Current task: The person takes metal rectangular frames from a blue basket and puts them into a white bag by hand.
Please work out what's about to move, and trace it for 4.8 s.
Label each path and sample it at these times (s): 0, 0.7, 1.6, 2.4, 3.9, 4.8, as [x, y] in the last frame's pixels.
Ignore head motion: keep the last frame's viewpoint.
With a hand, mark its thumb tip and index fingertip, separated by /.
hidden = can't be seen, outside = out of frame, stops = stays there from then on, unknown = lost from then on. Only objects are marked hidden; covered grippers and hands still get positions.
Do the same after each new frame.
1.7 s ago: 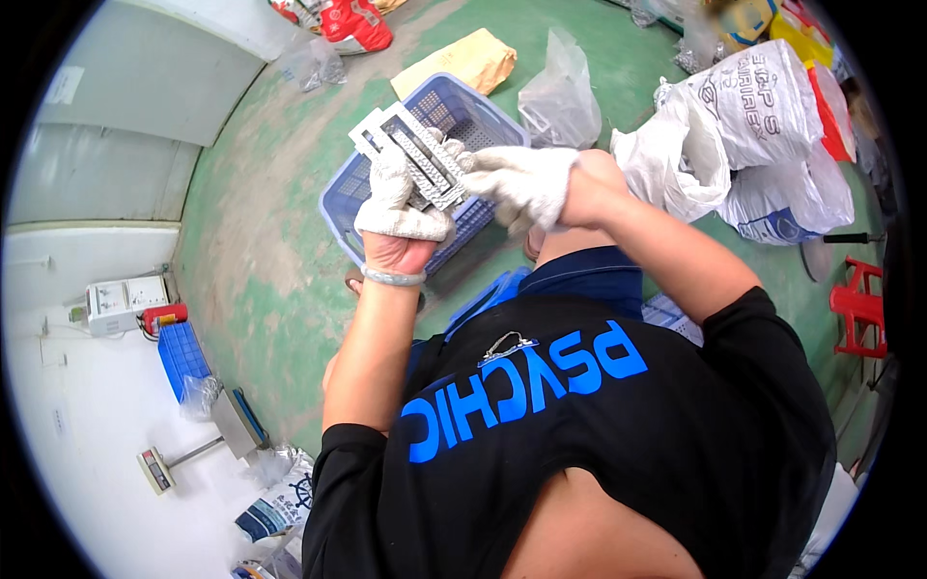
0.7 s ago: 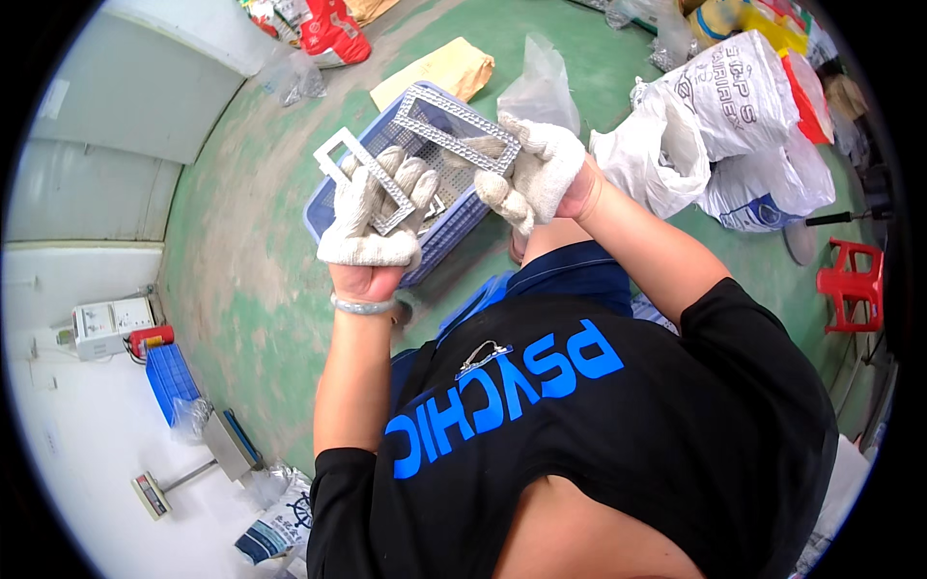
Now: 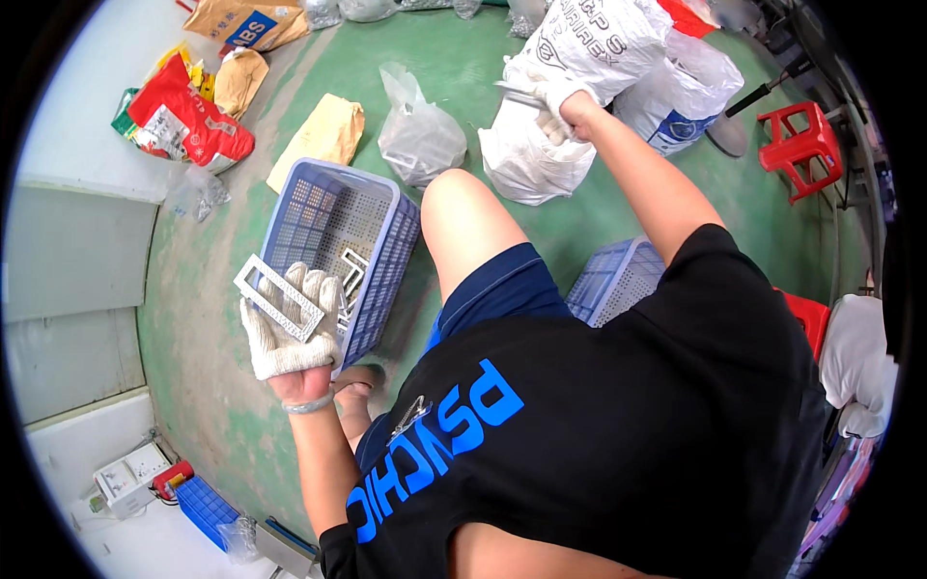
textured metal rectangular frame: [280, 298] [293, 287] [308, 276] [521, 93] hidden hidden
left hand: [244, 307]/[274, 273] [247, 292]/[295, 257] [331, 294]/[251, 261] [335, 337]/[292, 317] [275, 343]/[264, 337] [283, 343]/[276, 333]
right hand: [526, 88]/[521, 95] [338, 200]/[324, 196] [293, 243]/[287, 239] [520, 82]/[519, 73] [357, 285]/[337, 287] [362, 285]/[351, 278]

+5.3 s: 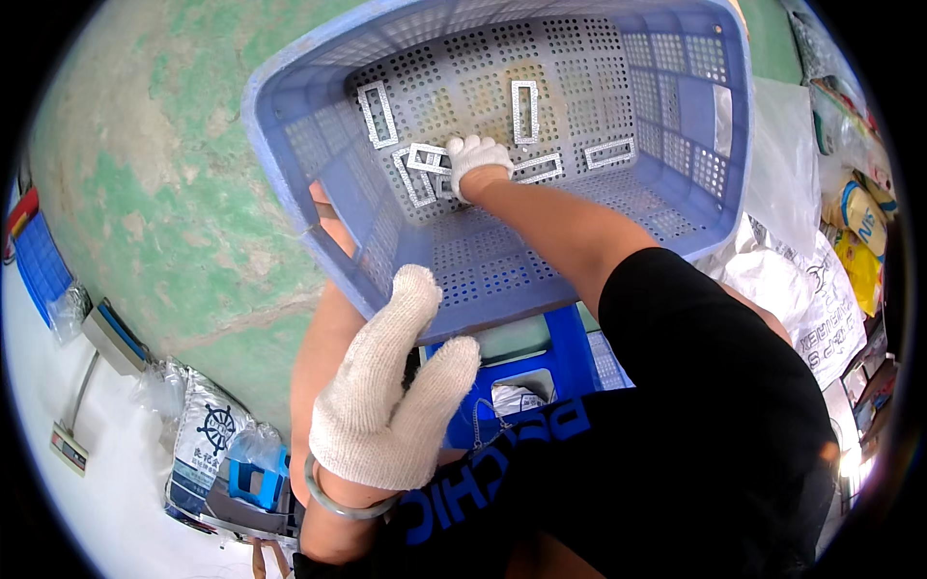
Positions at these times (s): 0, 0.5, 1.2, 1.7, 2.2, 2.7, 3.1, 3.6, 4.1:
small stack of metal frames: hidden hidden hidden [615, 555] outside outside outside [742, 547] [763, 325]
bunch of metal frames: [446, 162] [518, 101] [553, 117] [660, 555] outside outside outside [704, 552] [717, 511]
left hand: [445, 357]/[418, 285] [456, 363]/[425, 296] [477, 304]/[430, 247] [624, 569]/[686, 493] outside outside outside outside/[749, 564] [729, 555]/[760, 507]
right hand: [464, 169]/[462, 147] [505, 129]/[541, 110] [539, 160]/[525, 143] [619, 555]/[705, 516] outside outside [731, 559]/outside [748, 524]/[769, 533] [787, 332]/[785, 325]

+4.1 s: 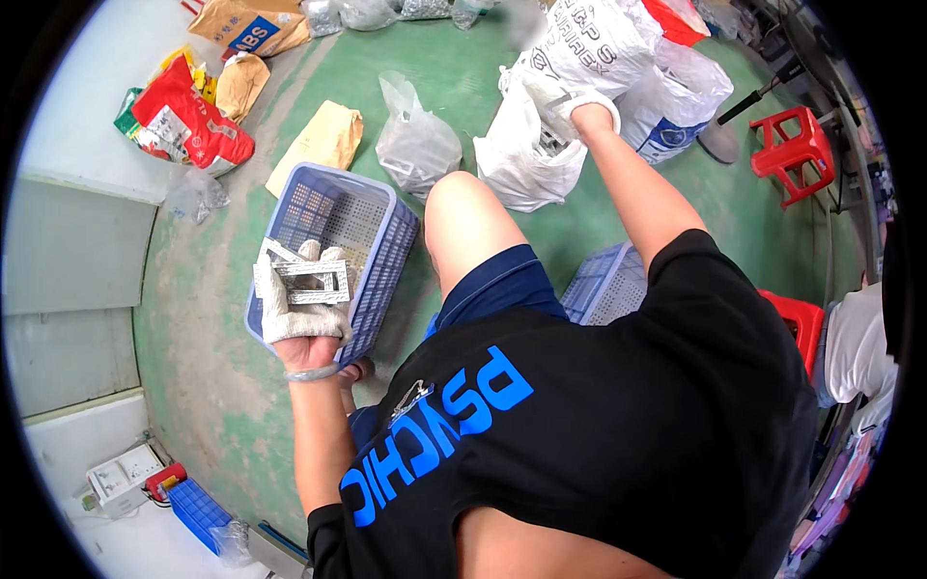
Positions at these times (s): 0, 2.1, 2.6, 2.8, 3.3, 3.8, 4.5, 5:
bunch of metal frames: [307, 278] [301, 263] [299, 271] [304, 258] [289, 273] [300, 271] [295, 268] [291, 267]
textured metal rectangular frame: hidden hidden hidden hidden [299, 267] [310, 216] hidden hidden
left hand: [261, 279]/[282, 249] [249, 265]/[289, 227] [252, 274]/[293, 236] [245, 271]/[291, 226] [230, 295]/[272, 239] [241, 285]/[283, 234] unknown
right hand: [555, 101]/[565, 100] [433, 147]/[405, 155] [532, 104]/[536, 105] [431, 162]/[431, 129] [346, 278]/[307, 243] [359, 182]/[328, 198] [552, 102]/[549, 104] [361, 209]/[365, 193]

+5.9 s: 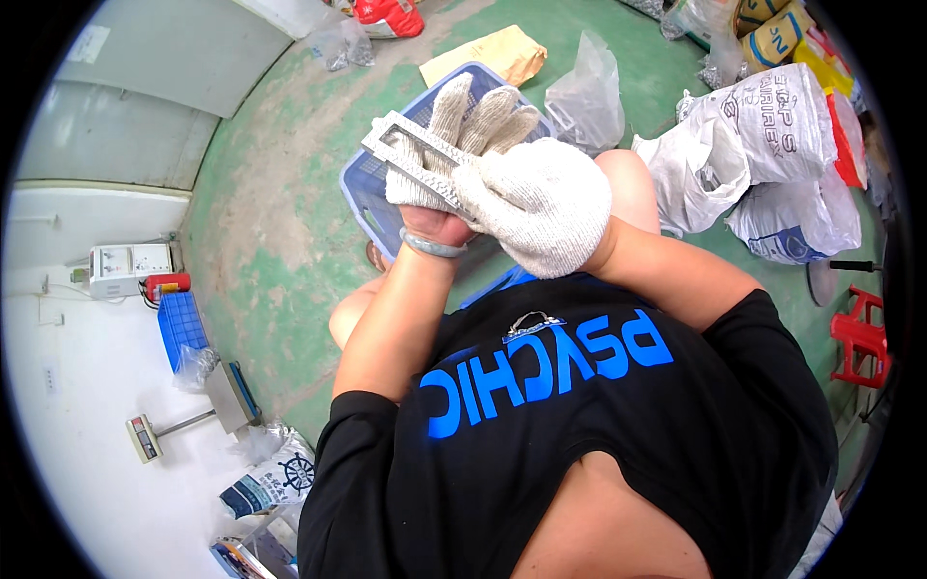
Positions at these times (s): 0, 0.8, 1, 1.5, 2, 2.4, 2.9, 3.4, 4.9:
bunch of metal frames: [423, 162] [712, 175] hidden hidden hidden hidden hidden hidden hidden
open white woven bag: [692, 171] [692, 171] [692, 171] [689, 164] [684, 168] [687, 160] [695, 157] [689, 160] [638, 149]
left hand: [393, 125]/[462, 83] [410, 161]/[438, 180] [409, 178]/[429, 197] [413, 209]/[425, 231] [425, 208]/[432, 231] [422, 211]/[432, 233] [435, 213]/[444, 235] [438, 224]/[450, 244] [418, 234]/[420, 239]
right hand: [501, 220]/[465, 184] [733, 146]/[736, 148] [717, 149]/[720, 142] [679, 160]/[677, 161] [683, 154]/[691, 156] [677, 146]/[675, 147] [672, 184]/[666, 184] [658, 211]/[657, 206] [568, 104]/[571, 99]

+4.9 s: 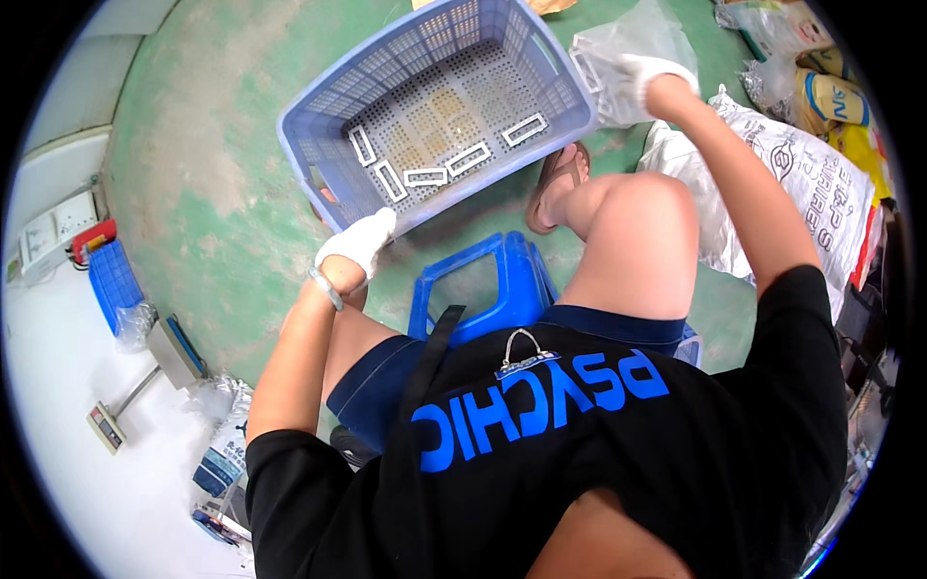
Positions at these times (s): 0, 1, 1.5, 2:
textured metal rectangular frame: [524, 130] [516, 142] [461, 161] [444, 175]
textured metal rectangular frame: [468, 159] [468, 159] [457, 172] [436, 182]
left hand: [387, 227]/[386, 224] [345, 195]/[349, 179] [354, 188]/[356, 176] [344, 192]/[347, 181]
right hand: [618, 84]/[619, 75] [520, 135]/[524, 130] [475, 164]/[471, 158] [450, 183]/[458, 164]

